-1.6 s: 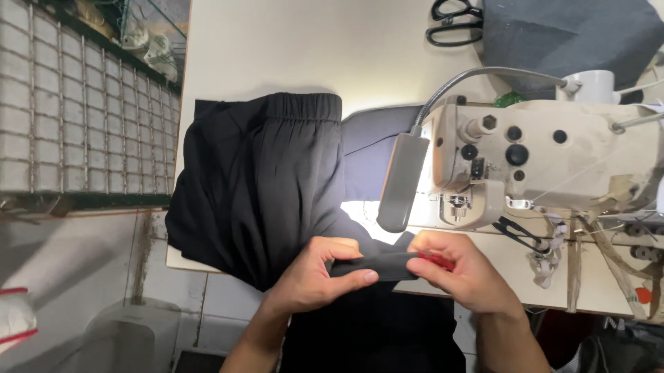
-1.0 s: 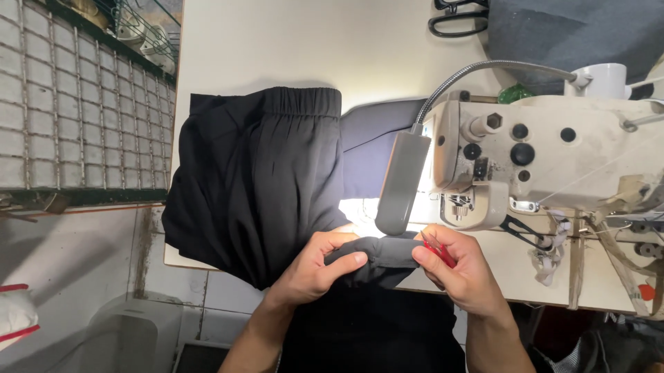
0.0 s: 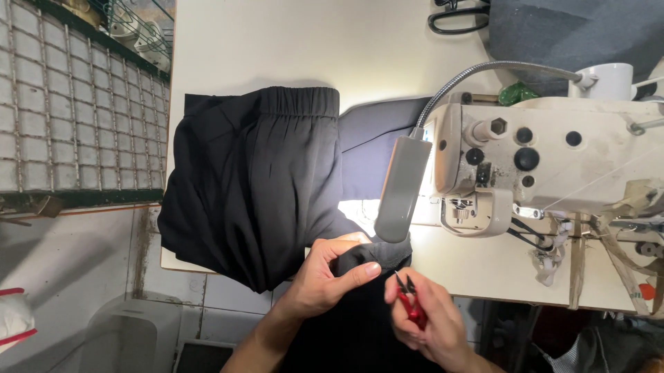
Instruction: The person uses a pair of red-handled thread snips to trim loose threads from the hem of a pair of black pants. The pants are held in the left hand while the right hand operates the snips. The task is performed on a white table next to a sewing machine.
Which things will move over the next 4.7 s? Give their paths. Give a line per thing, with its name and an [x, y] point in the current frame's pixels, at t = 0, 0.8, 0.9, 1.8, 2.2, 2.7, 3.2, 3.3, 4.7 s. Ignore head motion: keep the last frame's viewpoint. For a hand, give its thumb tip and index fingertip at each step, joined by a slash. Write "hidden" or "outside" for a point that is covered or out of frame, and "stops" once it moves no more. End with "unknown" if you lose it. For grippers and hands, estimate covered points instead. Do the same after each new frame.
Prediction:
red-handled thread snips: [410, 300] [404, 291] [401, 288] [400, 293] [399, 294] [410, 295] [402, 294] [402, 294] [441, 283]
left hand: [378, 266]/[350, 280] [381, 270]/[373, 285] [382, 269]/[372, 284] [382, 270]/[377, 285] [385, 272]/[382, 291] [378, 263]/[358, 285] [381, 266]/[384, 292] [381, 266]/[383, 290] [371, 250]/[342, 273]
right hand: [420, 279]/[388, 301] [413, 268]/[384, 292] [407, 267]/[387, 294] [410, 272]/[385, 296] [410, 273]/[385, 297] [420, 269]/[392, 296] [413, 273]/[385, 297] [413, 273]/[386, 296] [429, 283]/[415, 269]

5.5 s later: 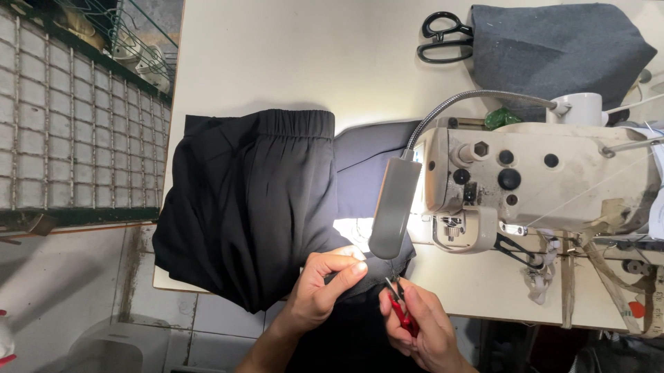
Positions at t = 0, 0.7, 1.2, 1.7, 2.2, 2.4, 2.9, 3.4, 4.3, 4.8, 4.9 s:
red-handled thread snips: [400, 307] [403, 294] [396, 314] [391, 329] [398, 312] [392, 320] [407, 264] [403, 261] [398, 306] [388, 298] [388, 298]
black pants: [271, 209] [270, 218] [262, 236] [259, 255] [255, 243] [253, 244] [263, 223] [265, 207] [261, 201] stops
left hand: [364, 263]/[336, 288] [383, 321]/[361, 299] [367, 350]/[357, 338] [359, 354]/[356, 355] [346, 317]/[348, 327] [368, 335]/[354, 333] [367, 266]/[363, 272] [355, 254]/[360, 260] [354, 259]/[357, 267] [357, 264]/[362, 268] [357, 265]/[363, 268]
right hand: [408, 285]/[383, 312] [377, 292]/[381, 290] [369, 317]/[376, 323] [367, 335]/[377, 341] [374, 313]/[380, 320] [371, 322]/[379, 329] [391, 265]/[402, 282] [383, 259]/[397, 283] [412, 289]/[380, 306] [400, 283]/[374, 302] [399, 284]/[376, 304]

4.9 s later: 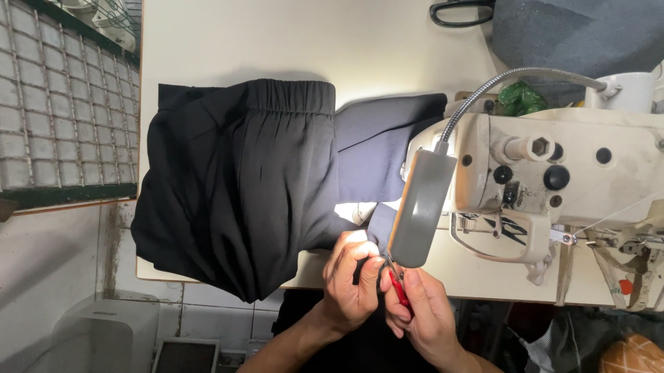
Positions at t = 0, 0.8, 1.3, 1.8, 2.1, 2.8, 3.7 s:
red-handled thread snips: [397, 286] [420, 269] [430, 255] [426, 297] [413, 288] [412, 271] [442, 267]
left hand: [370, 258]/[374, 259] [391, 259]/[375, 260] [383, 254]/[379, 262] [384, 258]/[379, 264] [388, 261]/[381, 267] [402, 260]/[393, 255] [400, 254]/[406, 254]
right hand: [410, 273]/[384, 292] [396, 253]/[395, 262] [404, 244]/[420, 269] [439, 276]/[406, 294] [423, 272]/[401, 296] [418, 267]/[410, 293] [420, 252]/[418, 255]

